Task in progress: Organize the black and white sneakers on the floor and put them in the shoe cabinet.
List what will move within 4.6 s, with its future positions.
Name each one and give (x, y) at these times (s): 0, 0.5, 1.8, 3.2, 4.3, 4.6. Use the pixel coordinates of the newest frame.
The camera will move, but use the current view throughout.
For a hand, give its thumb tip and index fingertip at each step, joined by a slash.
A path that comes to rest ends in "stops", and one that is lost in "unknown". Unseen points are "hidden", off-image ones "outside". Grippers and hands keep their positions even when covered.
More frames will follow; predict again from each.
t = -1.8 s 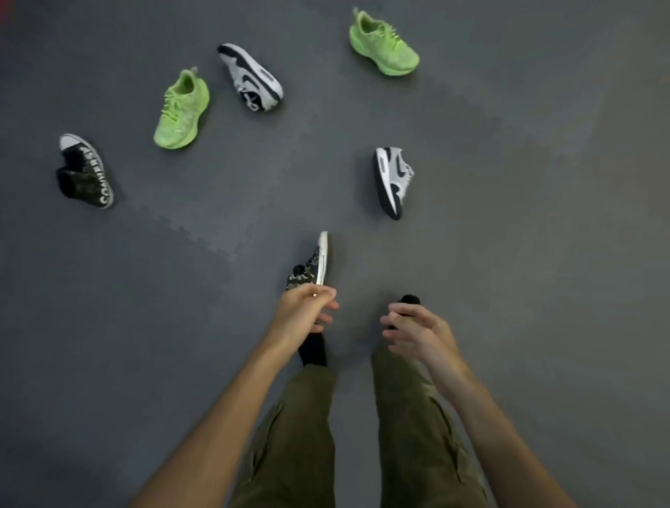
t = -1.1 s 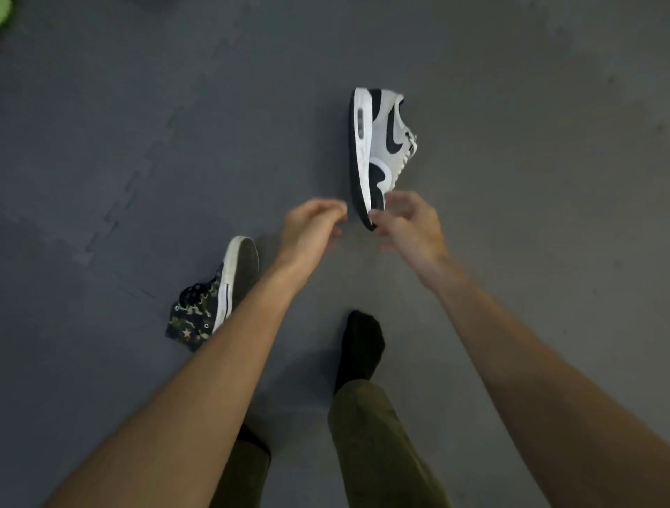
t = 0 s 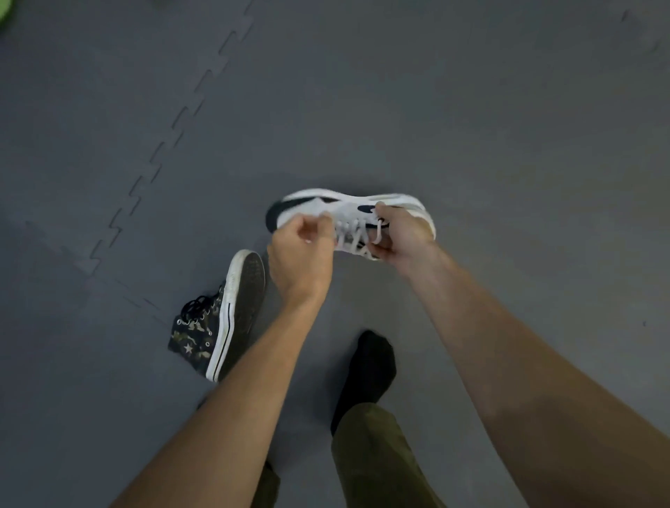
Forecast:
black and white sneaker: (353, 221) (308, 109) outside (88, 30) hidden hidden
left hand: (328, 214)/(332, 234) (326, 176)/(312, 184) (110, 7)/(114, 32) (112, 38)/(94, 59) unknown
right hand: (374, 209)/(372, 214) (322, 125)/(315, 133) outside (116, 8)/outside unknown

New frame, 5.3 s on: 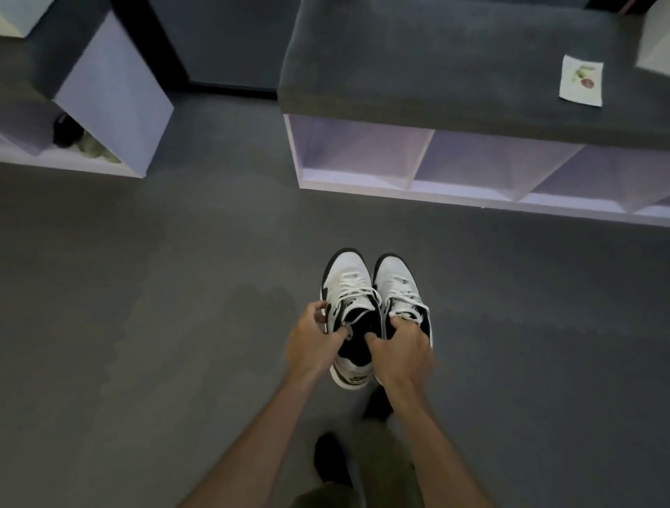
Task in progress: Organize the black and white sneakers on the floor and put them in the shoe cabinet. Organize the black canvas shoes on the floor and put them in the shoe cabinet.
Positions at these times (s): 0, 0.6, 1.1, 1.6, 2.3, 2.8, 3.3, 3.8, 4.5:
black and white sneaker: (351, 315) (333, 184) (326, 161) (323, 158) stops
black and white sneaker: (402, 304) (364, 179) (349, 157) (345, 154) (340, 153) (340, 154) (339, 150) (340, 158) (340, 158)
left hand: (351, 321)/(332, 299) (330, 187)/(321, 178) (322, 163)/(316, 158) (319, 154)/(318, 153) (315, 163)/(307, 154) (314, 165)/(309, 161) (313, 164)/(310, 163) (309, 183)/(310, 181) (356, 210)/(354, 205)
right hand: (365, 328)/(380, 331) (342, 192)/(349, 193) (333, 167)/(337, 170) (331, 154)/(335, 154) (324, 159)/(331, 156) (323, 159)/(331, 159) (322, 161)/(330, 161) (320, 183)/(328, 177) (359, 214)/(365, 218)

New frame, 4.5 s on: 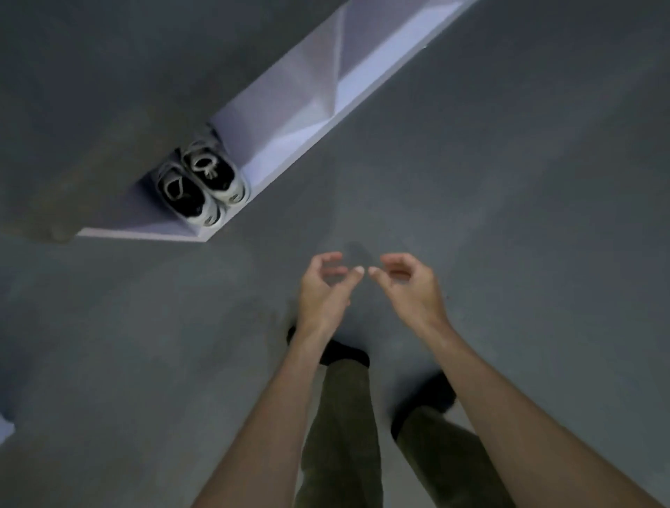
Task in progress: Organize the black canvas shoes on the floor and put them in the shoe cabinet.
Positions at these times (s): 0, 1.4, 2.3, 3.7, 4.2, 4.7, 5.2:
left hand: (361, 269)/(346, 260) outside outside outside outside outside outside
right hand: (369, 268)/(379, 260) outside outside outside outside outside outside

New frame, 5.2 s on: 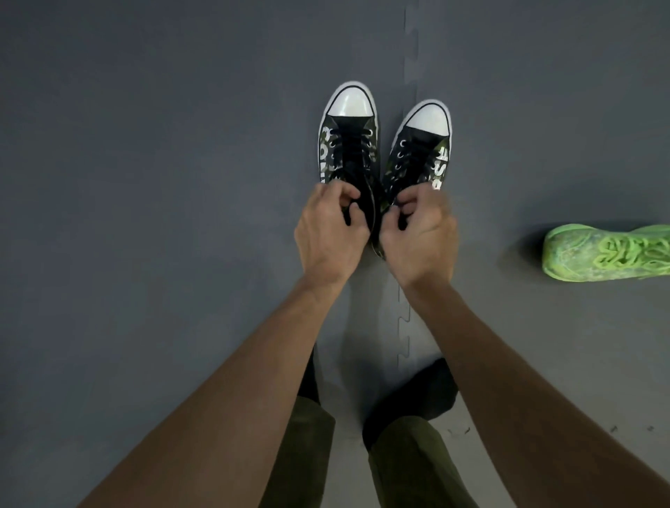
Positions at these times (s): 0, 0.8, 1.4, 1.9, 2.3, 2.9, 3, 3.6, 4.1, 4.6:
black camouflage canvas shoe: (349, 157) (310, 187) outside outside outside outside outside outside outside outside
black camouflage canvas shoe: (418, 168) (385, 190) (57, 424) outside outside outside outside outside outside outside
left hand: (354, 204)/(358, 193) (334, 211)/(322, 217) outside outside outside outside outside outside outside outside
right hand: (394, 212)/(405, 198) (350, 232)/(360, 229) outside outside outside outside outside outside outside outside

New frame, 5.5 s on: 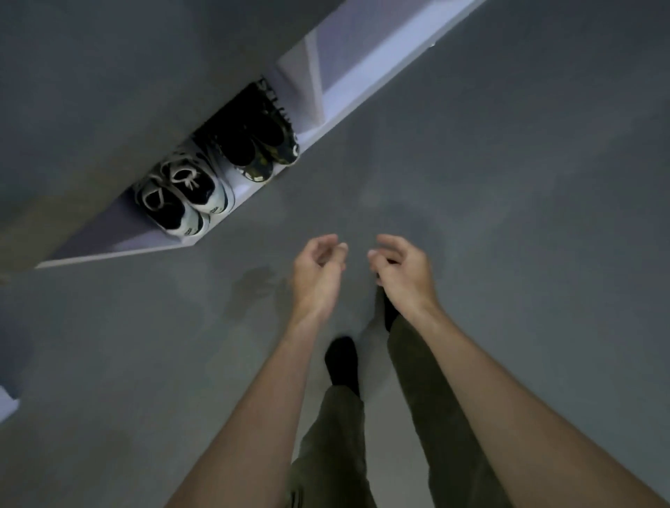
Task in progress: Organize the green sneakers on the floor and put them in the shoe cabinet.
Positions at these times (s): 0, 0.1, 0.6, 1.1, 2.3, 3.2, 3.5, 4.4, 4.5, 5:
left hand: (348, 249)/(347, 245) (383, 261)/(379, 260) (628, 490)/(616, 466) outside outside outside outside outside outside outside
right hand: (369, 252)/(372, 241) (395, 262)/(398, 253) (637, 477)/(629, 472) outside outside outside outside outside outside outside

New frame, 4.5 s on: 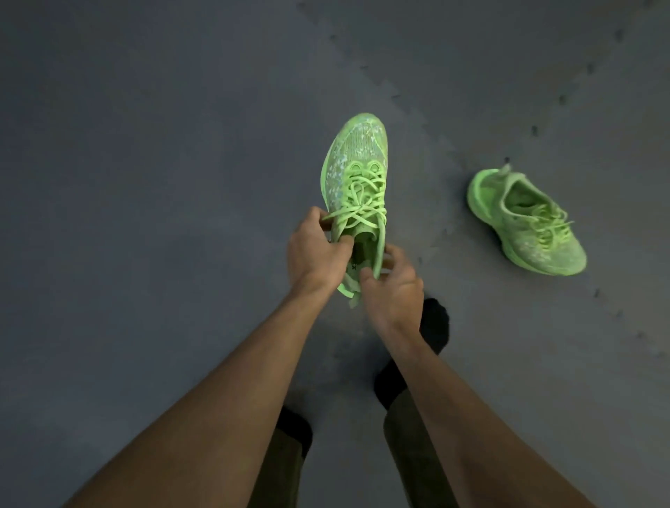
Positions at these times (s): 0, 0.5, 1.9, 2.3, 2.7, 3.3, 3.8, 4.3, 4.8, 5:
neon green sneaker: (355, 201) (424, 180) (425, 177) (420, 177) (412, 197) (293, 239) outside outside outside outside
neon green sneaker: (527, 223) (527, 223) (469, 208) (471, 207) (465, 203) (344, 209) outside outside outside outside
left hand: (347, 237)/(337, 226) (416, 208)/(409, 193) (432, 210)/(423, 200) (407, 224)/(407, 176) (393, 241)/(391, 192) (294, 283)/(254, 249) outside outside outside outside
right hand: (366, 267)/(376, 246) (422, 234)/(429, 227) (476, 254)/(486, 244) (438, 228)/(441, 238) (418, 235)/(434, 232) (322, 276)/(327, 280) outside outside outside outside

